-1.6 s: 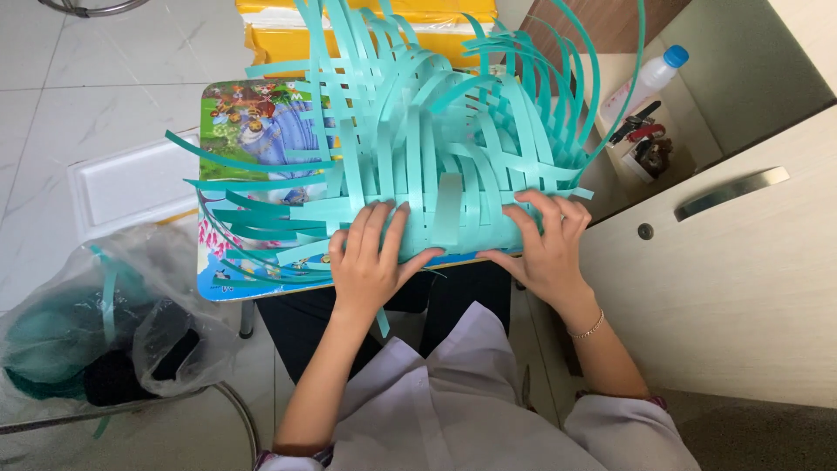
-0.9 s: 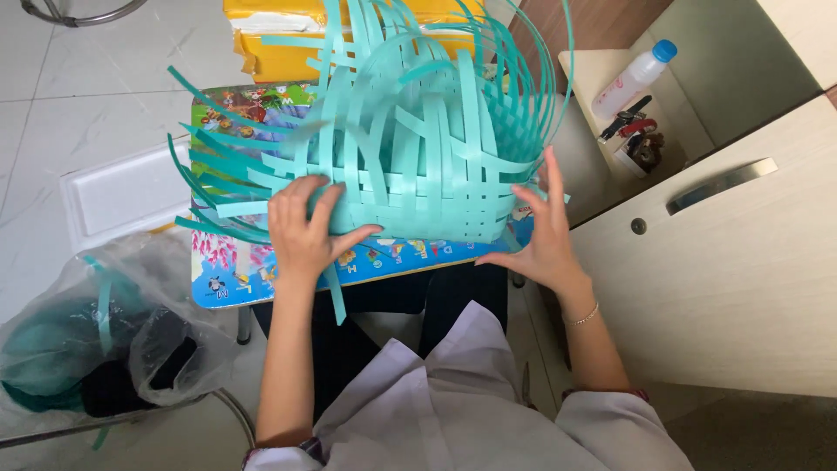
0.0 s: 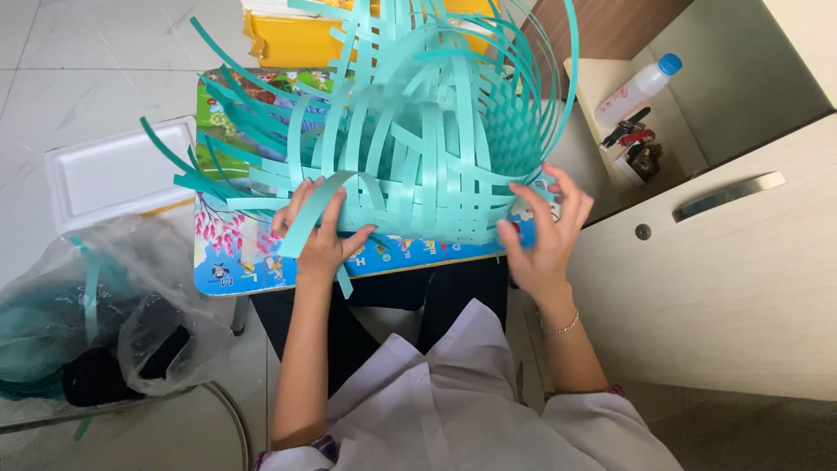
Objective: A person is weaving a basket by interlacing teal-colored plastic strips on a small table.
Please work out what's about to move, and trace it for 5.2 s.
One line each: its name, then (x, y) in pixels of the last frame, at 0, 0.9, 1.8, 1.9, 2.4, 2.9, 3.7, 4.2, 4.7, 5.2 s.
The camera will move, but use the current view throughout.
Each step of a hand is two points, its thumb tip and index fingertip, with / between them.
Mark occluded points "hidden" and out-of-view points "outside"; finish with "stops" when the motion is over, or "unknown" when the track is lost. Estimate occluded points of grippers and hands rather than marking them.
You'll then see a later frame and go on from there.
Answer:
left hand: (374, 225)/(344, 187) (373, 227)/(340, 192) (359, 212)/(345, 193) (351, 206)/(347, 194) (369, 228)/(343, 205) (377, 230)/(346, 215) (377, 230)/(346, 223) (377, 230)/(346, 229) (372, 227)/(343, 218) (369, 214)/(338, 201)
right hand: (495, 219)/(510, 188) (522, 156)/(523, 167) (516, 166)/(522, 182) (515, 167)/(521, 181) (470, 167)/(473, 159) (470, 163)/(471, 170) (476, 174)/(471, 180) (477, 170)/(471, 171) (566, 274)/(548, 234) (583, 291)/(543, 278)

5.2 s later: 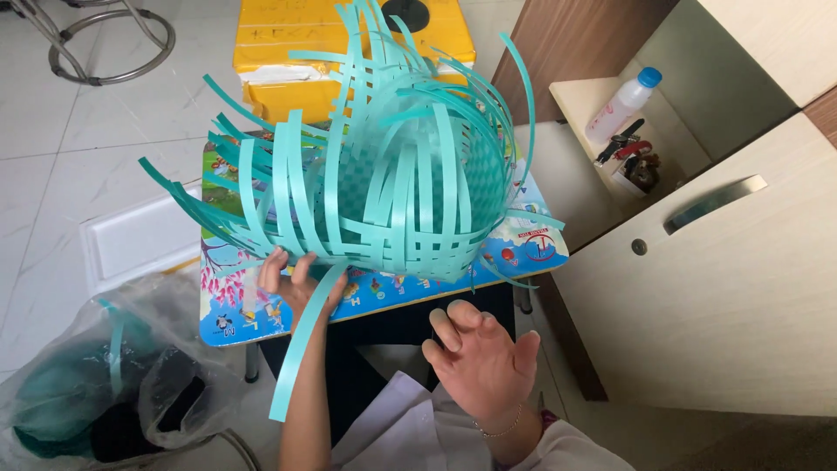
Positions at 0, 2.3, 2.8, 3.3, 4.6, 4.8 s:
teal woven plastic basket: (386, 183) (357, 191) (356, 193) (363, 195) (362, 203) (353, 208)
left hand: (343, 266)/(311, 257) (315, 255)/(294, 259) (311, 255)/(297, 259) (318, 264)/(294, 260) (307, 292)/(282, 293) (391, 381)/(390, 379)
right hand: (531, 333)/(485, 324) (491, 364)/(478, 368) unknown

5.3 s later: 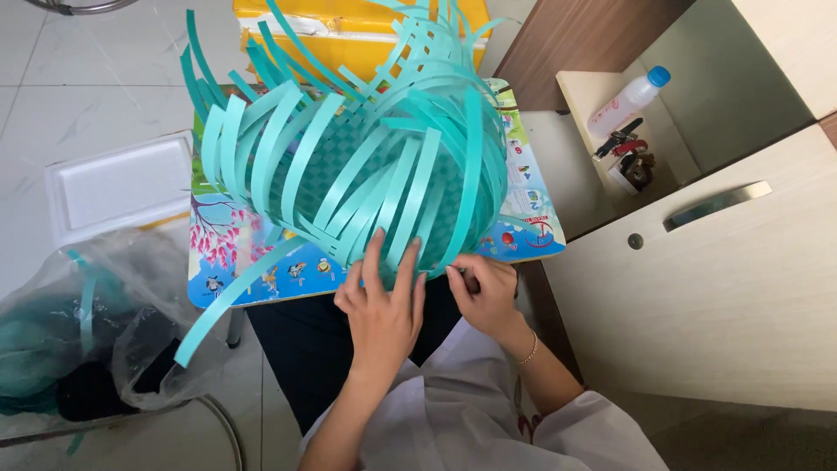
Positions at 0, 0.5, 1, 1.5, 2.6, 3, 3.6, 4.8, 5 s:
teal woven plastic basket: (373, 173) (381, 174) (378, 179) (375, 184) (365, 191) (363, 190) (357, 193) (400, 196) (403, 198)
left hand: (418, 272)/(414, 242) (424, 288)/(427, 288) (416, 297)/(424, 319) (440, 302)/(435, 296) (417, 316)/(411, 311) (397, 328)/(396, 322) (366, 325)/(360, 323) (417, 322)/(406, 322) (419, 321)/(410, 320)
right hand: (449, 263)/(448, 267) (431, 276)/(430, 273) (443, 280)/(436, 268) (434, 286)/(435, 292) (460, 307)/(463, 292) (433, 312)/(438, 296) (413, 325)/(414, 299) (468, 323)/(473, 296) (460, 328)/(463, 304)

